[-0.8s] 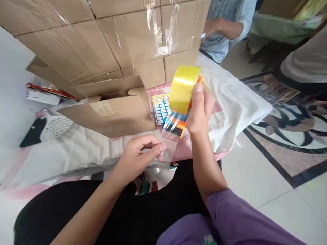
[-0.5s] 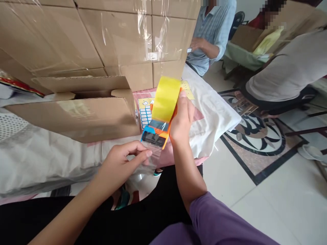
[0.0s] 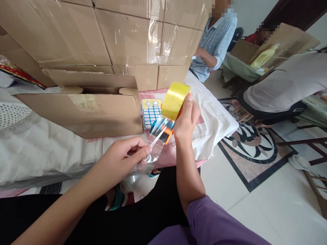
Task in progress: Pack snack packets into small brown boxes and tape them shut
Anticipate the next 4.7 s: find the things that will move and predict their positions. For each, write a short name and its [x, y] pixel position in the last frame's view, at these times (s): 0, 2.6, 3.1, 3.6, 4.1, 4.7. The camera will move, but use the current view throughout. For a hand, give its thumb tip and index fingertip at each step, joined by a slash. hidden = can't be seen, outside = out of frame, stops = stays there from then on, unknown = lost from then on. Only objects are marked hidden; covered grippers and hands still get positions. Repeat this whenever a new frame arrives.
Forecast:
orange and blue tape dispenser with yellow roll: [172, 111] hidden [167, 117] [162, 118] [157, 119] [181, 105]
strip of clear tape: [155, 144] [148, 151] [151, 153] [151, 149] [150, 149] [135, 143]
left hand: [150, 147]/[143, 162] [148, 152]/[140, 159] [149, 148]/[142, 160] [146, 146]/[140, 157] [142, 145]/[137, 159] [132, 139]/[132, 150]

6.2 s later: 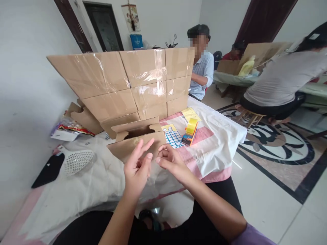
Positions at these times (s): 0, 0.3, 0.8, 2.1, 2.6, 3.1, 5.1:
small brown cardboard box: [137, 138] [137, 138] [137, 138] [144, 147] [145, 148] [145, 148] [146, 144]
strip of clear tape: [155, 165] [153, 166] [153, 158] [137, 135] [138, 138] [138, 138] [141, 137]
left hand: [150, 156]/[142, 139] [148, 154]/[142, 139] [147, 146]/[146, 138] [134, 140]/[123, 124] [131, 141]/[134, 134] [131, 140]/[133, 135] [144, 147]/[142, 136]
right hand: [154, 161]/[158, 154] [160, 155]/[159, 157] [161, 151]/[157, 144] [124, 121]/[120, 119] [127, 111]/[128, 124] [128, 120]/[130, 124] unknown

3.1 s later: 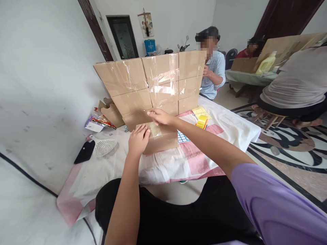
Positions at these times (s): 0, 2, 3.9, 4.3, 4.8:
small brown cardboard box: [159, 138] [160, 134] [167, 129] [167, 129] [173, 129]
small white and blue label sticker: hidden hidden [211, 119] [206, 122] [198, 124]
left hand: [148, 130]/[149, 127] [158, 137]/[157, 128] [183, 124]/[183, 124] [186, 128]/[185, 130] [169, 126]/[167, 123]

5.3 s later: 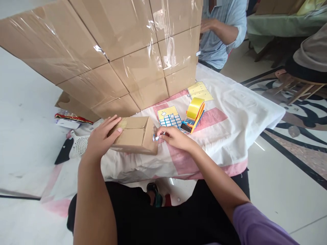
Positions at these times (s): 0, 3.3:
small brown cardboard box: [133, 135] [205, 63]
small white and blue label sticker: [157, 137] [208, 68]
left hand: [119, 128]/[120, 119] [78, 110]/[53, 105]
right hand: [161, 136]/[158, 138] [206, 129]/[210, 133]

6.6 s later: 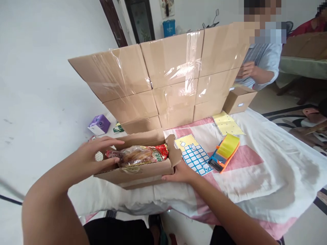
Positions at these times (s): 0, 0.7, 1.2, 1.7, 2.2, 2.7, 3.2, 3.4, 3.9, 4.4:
small brown cardboard box: [141, 170] [144, 165] [141, 167] [138, 169] [143, 159] [143, 159] [148, 157] [150, 158] [153, 156] [154, 157]
red and clear snack packet: [139, 155] [147, 160] [151, 161] [140, 155] [140, 155] [140, 155] [140, 155] hidden hidden hidden
left hand: [120, 157]/[123, 150] [141, 173]/[141, 160] [143, 175]/[146, 163] [119, 177]/[114, 162] [126, 168]/[110, 152] [124, 165]/[123, 155] [133, 157]/[120, 141] [132, 159]/[135, 152] [147, 166]/[149, 154] [147, 165]/[151, 153]
right hand: [161, 181]/[161, 153] [162, 182]/[164, 147] [168, 174]/[167, 146] [169, 161]/[159, 158] [172, 162]/[162, 158] [169, 175]/[161, 160] [179, 163]/[175, 137] [171, 166]/[165, 154] [172, 161]/[165, 150] [181, 155]/[178, 142]

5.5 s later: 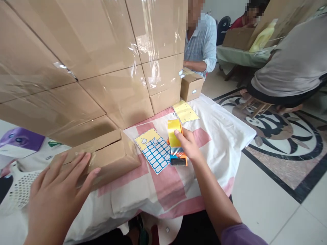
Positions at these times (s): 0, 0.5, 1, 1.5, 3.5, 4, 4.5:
orange and blue tape dispenser with yellow roll: [176, 141] [154, 158] [143, 166] [145, 165] hidden [148, 163] [147, 163]
small brown cardboard box: [100, 158] [90, 161] stops
left hand: [96, 173]/[90, 151] [138, 191]/[137, 175] [152, 199]/[138, 175] [144, 192]/[144, 188] [140, 192]/[137, 181] [137, 195]/[130, 185] [132, 204]/[137, 208]
right hand: [174, 129]/[173, 137] [164, 136]/[151, 150] [147, 141]/[144, 158] [146, 141]/[142, 153] unknown

